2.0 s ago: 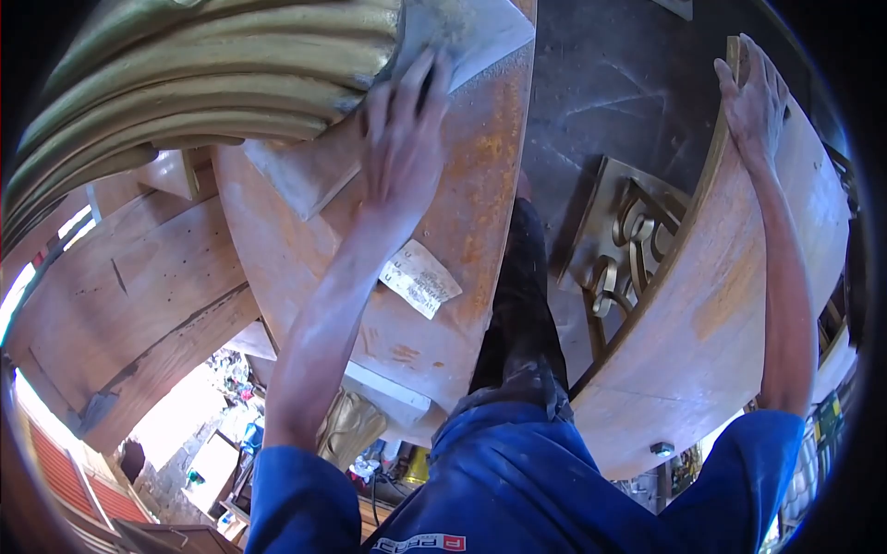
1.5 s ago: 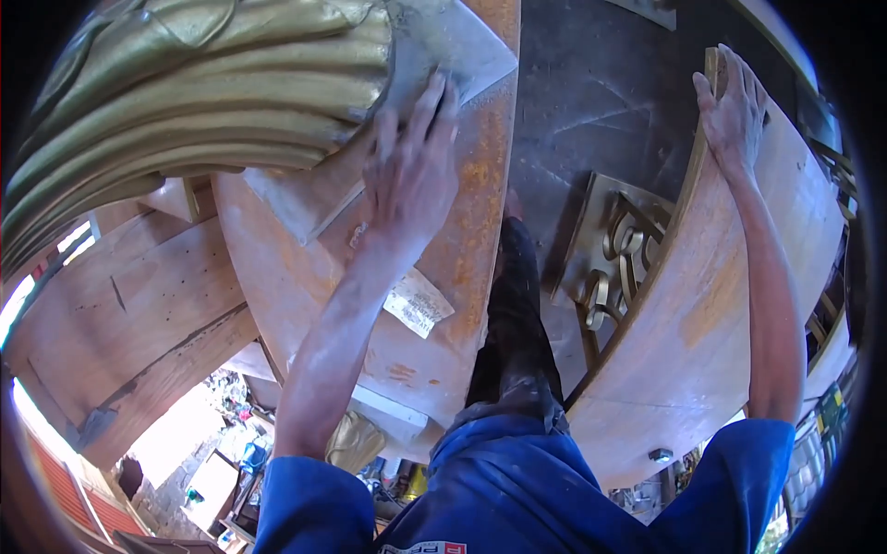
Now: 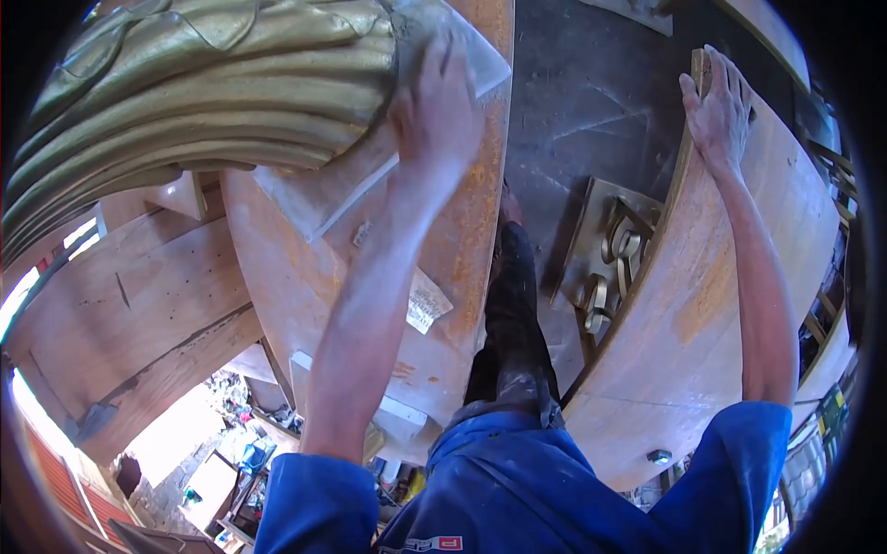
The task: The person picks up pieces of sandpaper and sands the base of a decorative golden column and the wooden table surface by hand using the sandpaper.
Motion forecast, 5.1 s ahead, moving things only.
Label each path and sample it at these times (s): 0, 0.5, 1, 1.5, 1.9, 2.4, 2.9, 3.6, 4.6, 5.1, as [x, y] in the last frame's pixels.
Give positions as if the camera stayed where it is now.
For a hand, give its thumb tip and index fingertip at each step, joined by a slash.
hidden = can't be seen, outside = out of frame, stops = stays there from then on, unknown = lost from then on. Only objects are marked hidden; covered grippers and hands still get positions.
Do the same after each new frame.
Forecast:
flat grey folded sandpaper strip: [446, 50] [431, 32] [481, 78] [440, 38] [459, 192] [492, 81] [449, 116] [408, 151] [429, 88] [440, 80]
left hand: [468, 78]/[459, 39] [457, 68]/[450, 36] [479, 93]/[481, 56] [472, 84]/[461, 48] [464, 206]/[461, 173] [314, 243]/[292, 225] [346, 229]/[288, 219] [345, 228]/[292, 220] [346, 229]/[299, 222] unknown
right hand: [689, 78]/[705, 52] [689, 77]/[705, 50] [689, 74]/[705, 48] [690, 78]/[706, 50] [669, 88]/[686, 59] [500, 121]/[485, 78] [464, 148]/[440, 114] [451, 155]/[414, 126] [417, 106]/[404, 82] [450, 77]/[436, 54]

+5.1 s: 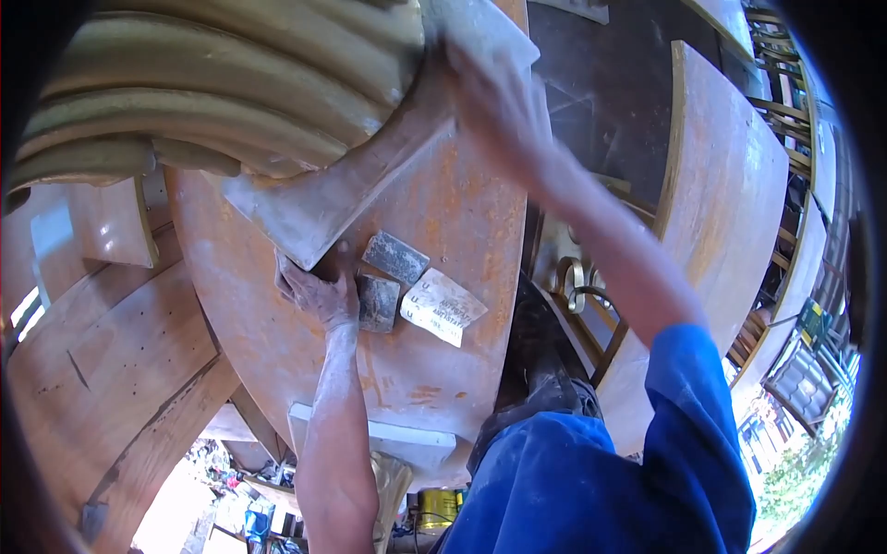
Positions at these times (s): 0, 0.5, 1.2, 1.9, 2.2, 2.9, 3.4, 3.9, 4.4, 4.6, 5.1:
flat grey folded sandpaper strip: [464, 64] [444, 35] [443, 124] [487, 100] [484, 122] [531, 62] [503, 78] [546, 67] [520, 60] [516, 59] [503, 54]
right hand: [478, 60]/[459, 37] [470, 103]/[458, 79] [484, 98]/[450, 58] [516, 102]/[495, 62] [489, 154]/[459, 116] [510, 121]/[485, 66] [532, 88]/[502, 39] [554, 100]/[544, 49] [555, 117]/[527, 65] [516, 67]/[500, 38] [530, 88]/[500, 47]

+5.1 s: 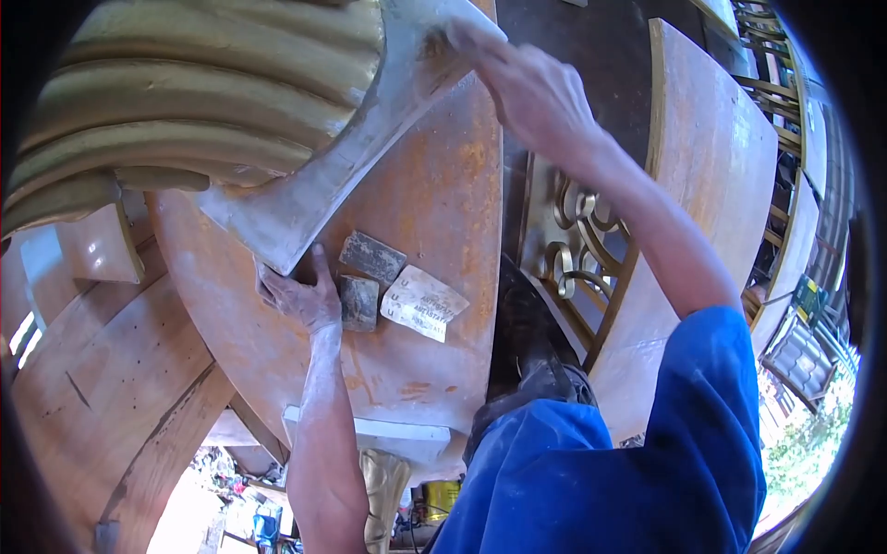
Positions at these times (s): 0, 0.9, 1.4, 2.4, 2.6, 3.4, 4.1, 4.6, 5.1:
flat grey folded sandpaper strip: [466, 42] [448, 51] [444, 94] [389, 142] [407, 126] [422, 103] [428, 65] [426, 38] hidden
right hand: [497, 74]/[461, 34] [467, 54]/[437, 14] [467, 116]/[441, 76] [408, 182]/[384, 136] [450, 159]/[419, 120] [441, 110]/[392, 74] [462, 114]/[412, 88] [450, 93]/[402, 82] [462, 61]/[417, 42]

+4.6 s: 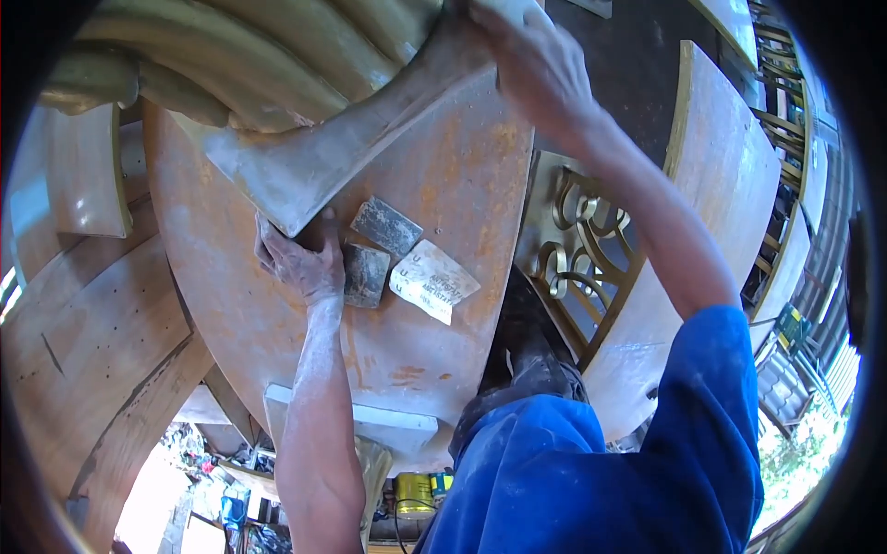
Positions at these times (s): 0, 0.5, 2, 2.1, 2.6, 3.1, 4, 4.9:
flat grey folded sandpaper strip: [482, 14] hidden [469, 59] [430, 86] [482, 73] [490, 84] [541, 45] hidden
right hand: [496, 71]/[451, 51] [511, 43]/[471, 16] [438, 121]/[412, 89] [422, 121]/[405, 87] [510, 117]/[490, 64] [476, 118]/[467, 65] [521, 98]/[512, 46] [585, 81]/[572, 50]

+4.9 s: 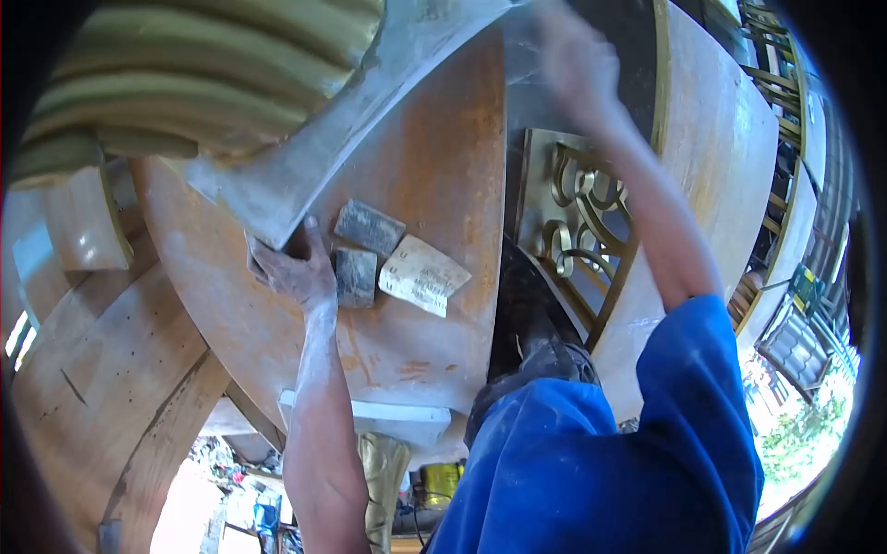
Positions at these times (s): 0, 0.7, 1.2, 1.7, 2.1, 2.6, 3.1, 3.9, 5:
flat grey folded sandpaper strip: hidden [442, 45] [493, 24] [428, 69] [432, 61] [357, 142] [407, 96] [307, 193] [419, 94]
right hand: [553, 52]/[536, 22] [444, 62]/[443, 73] [474, 67]/[468, 36] [428, 102]/[392, 66] [418, 114]/[380, 79] [415, 130]/[386, 91] [379, 150]/[354, 104] [341, 198]/[310, 156] [415, 130]/[379, 97]

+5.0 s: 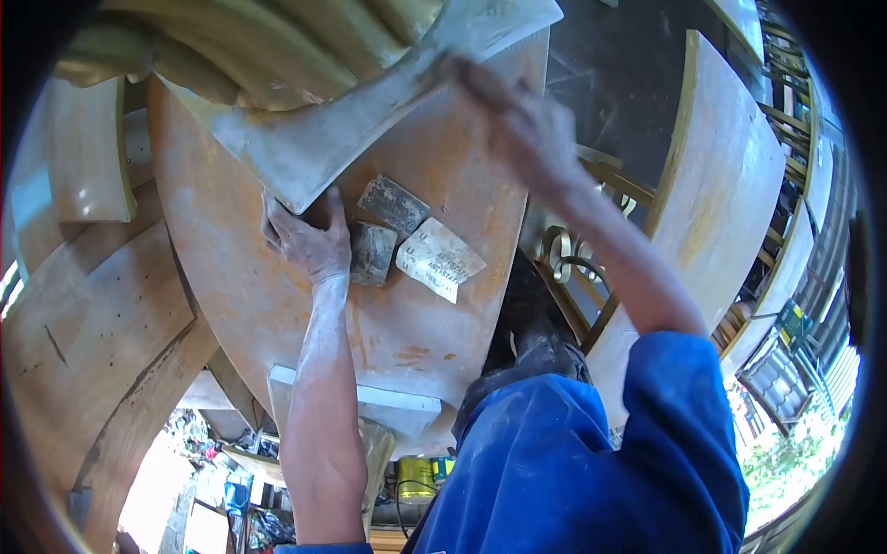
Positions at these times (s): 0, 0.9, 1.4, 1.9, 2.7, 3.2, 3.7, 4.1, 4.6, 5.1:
flat grey folded sandpaper strip: [471, 80] [464, 82] [489, 37] outside [515, 41] [499, 40] [483, 40] [491, 50] [500, 63] [513, 67]
right hand: [461, 114]/[434, 76] [506, 59]/[501, 18] [535, 35]/outside [548, 54]/[530, 14] [517, 35]/outside [504, 17]/outside [507, 79]/[480, 50] [512, 21]/outside [518, 34]/outside [522, 60]/outside

